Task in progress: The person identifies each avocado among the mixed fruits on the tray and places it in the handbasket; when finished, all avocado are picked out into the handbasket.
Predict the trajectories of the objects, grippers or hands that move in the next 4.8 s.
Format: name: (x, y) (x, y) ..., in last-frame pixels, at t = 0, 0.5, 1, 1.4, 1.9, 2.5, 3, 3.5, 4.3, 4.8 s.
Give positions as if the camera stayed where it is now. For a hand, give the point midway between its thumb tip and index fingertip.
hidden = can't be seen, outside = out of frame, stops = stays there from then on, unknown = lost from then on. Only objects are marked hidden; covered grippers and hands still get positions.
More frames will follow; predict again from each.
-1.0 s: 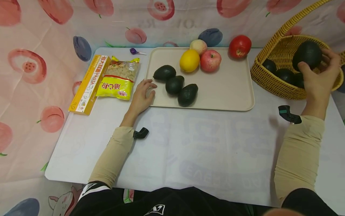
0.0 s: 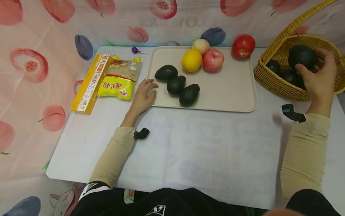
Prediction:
dark green avocado: (302, 58) (297, 56) (289, 58) (286, 58) (284, 59) (287, 58) stops
right hand: (307, 58) (301, 56) (292, 55) (288, 55) (287, 57) (296, 53) (292, 57) (276, 64) (240, 77) (217, 86)

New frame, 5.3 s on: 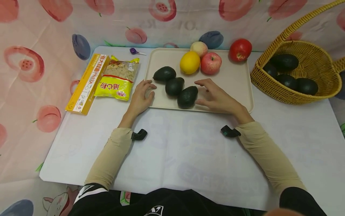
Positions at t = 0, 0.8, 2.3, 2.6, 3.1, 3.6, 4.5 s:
dark green avocado: (188, 97) (187, 97) (223, 70) (228, 67) (243, 63) (258, 61) (303, 57)
right hand: (197, 94) (188, 98) (220, 71) (226, 69) (242, 64) (259, 62) (305, 56)

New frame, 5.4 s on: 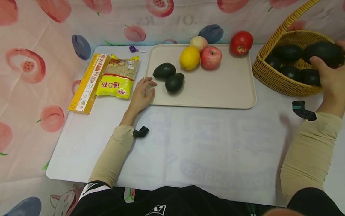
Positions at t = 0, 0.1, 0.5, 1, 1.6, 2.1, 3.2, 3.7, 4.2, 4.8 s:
dark green avocado: (322, 54) (322, 55) (316, 58) (314, 58) (309, 60) (304, 60) (300, 61) stops
right hand: (326, 52) (325, 54) (319, 54) (317, 54) (312, 56) (306, 57) (314, 52) (316, 46) (295, 41) (258, 50)

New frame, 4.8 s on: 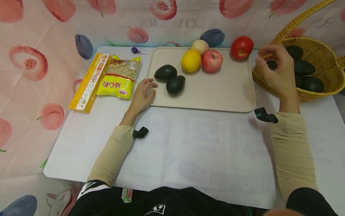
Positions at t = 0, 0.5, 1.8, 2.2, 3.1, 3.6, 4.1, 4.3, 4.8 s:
dark green avocado: (176, 85) (176, 85) (176, 85) (174, 87) (183, 89) (198, 78) (211, 71) (217, 68) (236, 61)
right hand: (258, 55) (230, 67) (180, 88) (176, 91) (181, 91) (193, 81) (210, 70) (217, 67) (235, 61)

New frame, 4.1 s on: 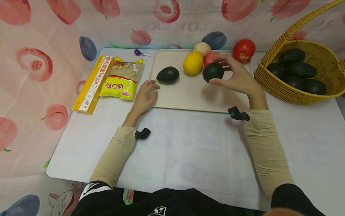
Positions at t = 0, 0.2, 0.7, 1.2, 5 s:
dark green avocado: (213, 73) (219, 70) (238, 63) (254, 59) hidden
right hand: (212, 72) (219, 69) (237, 63) (256, 59) unknown

